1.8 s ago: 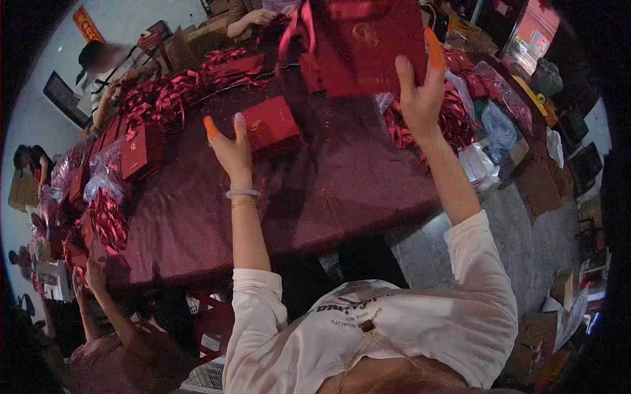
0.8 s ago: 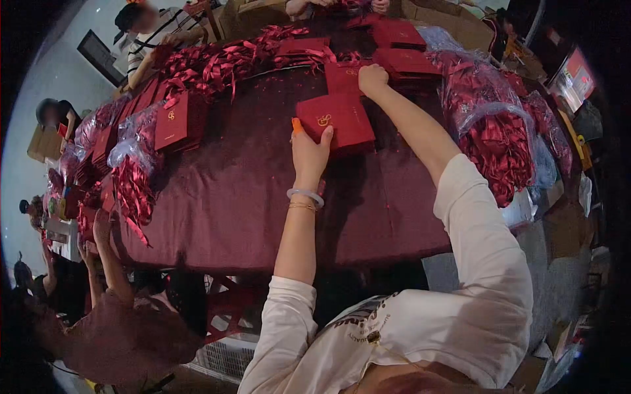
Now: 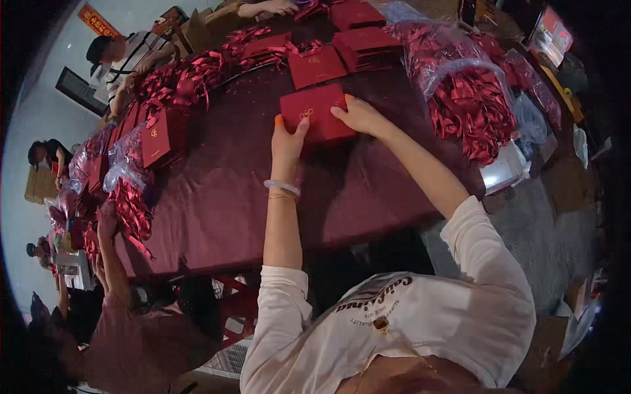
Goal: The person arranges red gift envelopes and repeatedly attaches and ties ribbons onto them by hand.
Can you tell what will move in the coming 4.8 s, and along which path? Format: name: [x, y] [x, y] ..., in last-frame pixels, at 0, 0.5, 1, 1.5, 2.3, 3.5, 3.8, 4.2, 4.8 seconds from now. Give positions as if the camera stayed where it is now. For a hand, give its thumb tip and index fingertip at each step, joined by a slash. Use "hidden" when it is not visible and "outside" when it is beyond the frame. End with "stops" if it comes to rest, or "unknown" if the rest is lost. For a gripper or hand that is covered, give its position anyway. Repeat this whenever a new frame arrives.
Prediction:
red gift envelope with gold logo: [315, 113] [373, 116] [369, 200] [372, 200] [368, 199] [373, 187] [364, 183] [363, 190] [367, 186]
red satin ribbon: hidden hidden hidden hidden [431, 181] [417, 174] [417, 175] [412, 181] [416, 176]
left hand: [304, 117]/[287, 113] [347, 134]/[312, 117] [346, 214]/[326, 200] [345, 218]/[329, 198] [357, 234]/[336, 206] [354, 228]/[339, 205] [354, 224]/[336, 205] [356, 225]/[338, 203] [347, 224]/[336, 206]
right hand: [330, 110]/[344, 102] [392, 133]/[419, 106] [486, 144]/[483, 133] [454, 167]/[447, 157] [367, 216]/[364, 208] [363, 229]/[358, 223] [360, 219]/[359, 212] [362, 225]/[359, 219] [359, 220]/[356, 215]

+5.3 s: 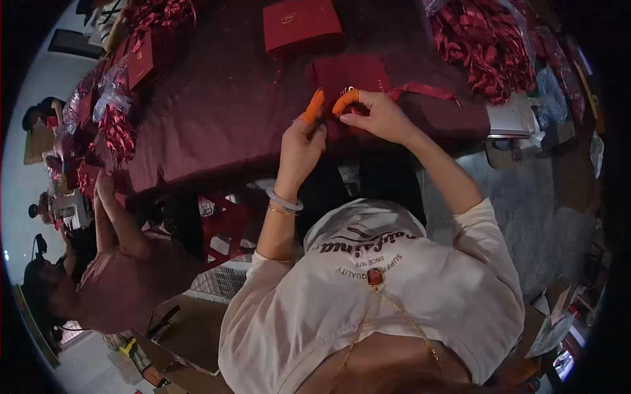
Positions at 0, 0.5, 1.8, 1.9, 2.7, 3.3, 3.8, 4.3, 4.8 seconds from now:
red gift envelope with gold logo: [352, 91] [365, 84] [372, 105] [372, 105] [370, 100] [371, 103] stops
red satin ribbon: [410, 89] [421, 86] [285, 128] [283, 124] [363, 123] [373, 120] [380, 119] [370, 123] [363, 125]
left hand: [321, 129]/[318, 105] [322, 123]/[323, 96] [338, 114]/[325, 92] [339, 114]/[327, 90] [355, 106]/[335, 77] [343, 99]/[323, 76] [340, 104]/[318, 81] [341, 104]/[312, 77] [342, 106]/[307, 77]
right hand: [344, 119]/[337, 109] [347, 130]/[337, 89] [408, 114]/[411, 107] [408, 115]/[412, 111] [404, 84]/[400, 69] [414, 84]/[410, 69] [439, 85]/[438, 76] [351, 81]/[347, 74] [352, 94]/[348, 84]

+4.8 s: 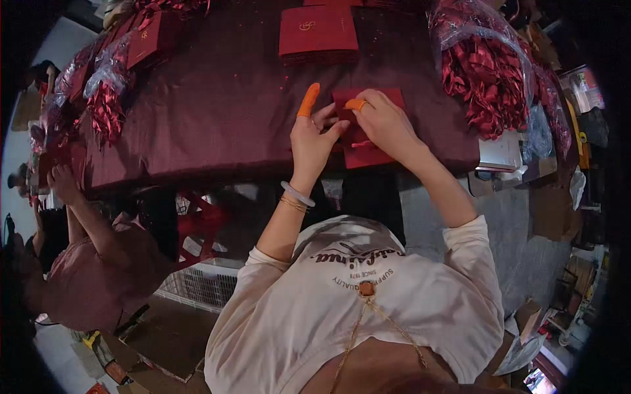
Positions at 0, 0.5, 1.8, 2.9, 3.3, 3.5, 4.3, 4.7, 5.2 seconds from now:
red satin ribbon: [362, 145] [363, 144] [347, 128] [347, 128] [347, 128] [347, 128] [347, 128] [343, 133] [335, 126]
left hand: [348, 124]/[317, 89] [336, 125]/[317, 94] outside outside/[438, 352] outside/[426, 361] outside/[421, 365] [317, 345]/[424, 302] [308, 111]/[310, 90] [324, 165]/[321, 144]
right hand: [358, 113]/[357, 103] [348, 109]/[349, 103] [366, 94]/[355, 95] [362, 99]/[353, 94] [363, 100]/[354, 95] [363, 99]/[353, 94] [375, 87]/[361, 85] [373, 90]/[360, 86] [369, 92]/[357, 88]

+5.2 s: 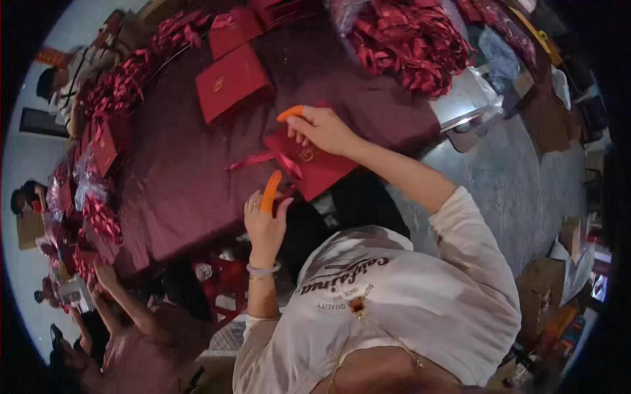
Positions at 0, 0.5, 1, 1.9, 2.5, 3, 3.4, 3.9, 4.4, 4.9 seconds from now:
red gift envelope with gold logo: [314, 153] [322, 154] [284, 166] [278, 175] [274, 161] stops
red satin ribbon: [283, 162] [275, 157] hidden hidden [236, 169] stops
red satin ribbon: hidden hidden hidden [352, 129] [358, 136] [357, 136] [356, 137] [353, 143] [362, 136] [351, 141]
left hand: [284, 203]/[272, 187] [298, 200]/[304, 176] [235, 169]/[216, 154] [250, 195]/[236, 184] [264, 190]/[236, 172] [268, 200]/[238, 174] stops
right hand: [291, 120]/[281, 120] [309, 112]/[296, 105] [392, 106]/[389, 99] [269, 148]/[268, 146] [273, 162]/[272, 155] [271, 184]/[270, 174] [274, 182]/[274, 173] [275, 190]/[272, 183] [277, 183]/[277, 177] [276, 189]/[272, 180]

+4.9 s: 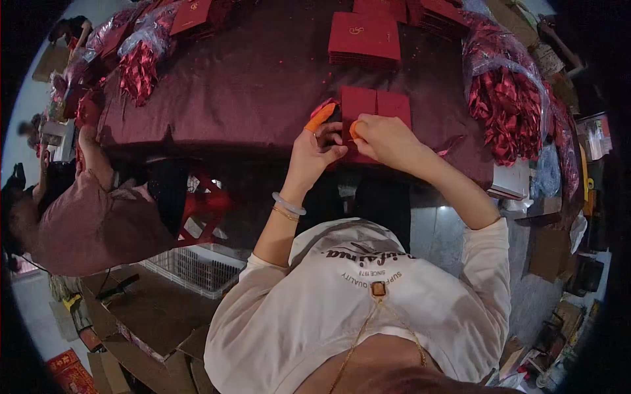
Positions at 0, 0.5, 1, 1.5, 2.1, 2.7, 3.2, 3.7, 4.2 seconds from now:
red satin ribbon: [446, 149] [427, 148] [439, 142] [435, 145] [427, 140] [374, 134] [388, 140] [394, 141] [383, 149]
left hand: [345, 152]/[331, 110] [346, 149]/[333, 109] [345, 143]/[340, 110] [346, 145]/[350, 125] [323, 145]/[324, 132] [325, 147]/[316, 121] [358, 112]/[342, 86] [349, 117]/[333, 96] [347, 116]/[333, 97]
right hand: [359, 144]/[360, 134] [358, 146]/[359, 138] [362, 138]/[361, 131] [365, 147]/[362, 127] [365, 138]/[369, 115] [401, 133]/[403, 119] [430, 135]/[437, 135] [435, 127]/[446, 115] [430, 104]/[419, 95]

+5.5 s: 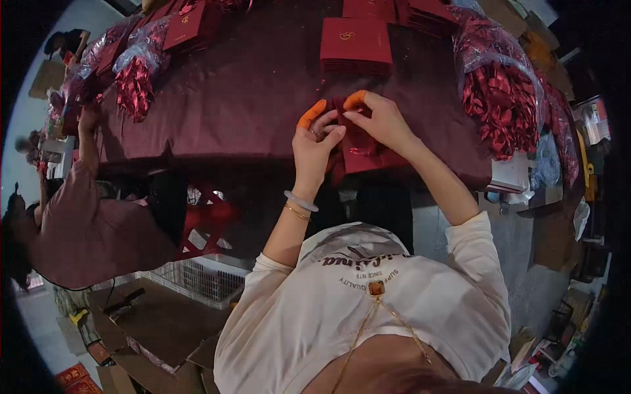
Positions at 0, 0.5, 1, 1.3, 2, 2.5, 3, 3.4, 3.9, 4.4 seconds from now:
red gift envelope with gold logo: [370, 134] [377, 140] [373, 147] [372, 144] [371, 145] [371, 144] [379, 135] outside [366, 0] [365, 2]
red satin ribbon: [361, 151] [368, 153] [366, 145] [344, 143] [348, 145] [344, 145] [293, 126] outside outside hidden
left hand: [341, 130]/[323, 105] [340, 123]/[339, 100] [335, 135]/[333, 111] [279, 137]/[273, 115] [336, 191]/[327, 170] [336, 191]/[329, 167] [357, 140]/[363, 126] [335, 28]/[305, 16] [342, 44]/[318, 30] [340, 45]/[315, 27]
right hand: [349, 115]/[350, 107] [376, 92]/[355, 101] [379, 94]/[359, 100] [375, 96]/[359, 100] [372, 99]/[358, 101] [370, 98]/[357, 100] [411, 145]/[406, 118] outside outside [366, 7]/[359, 0]

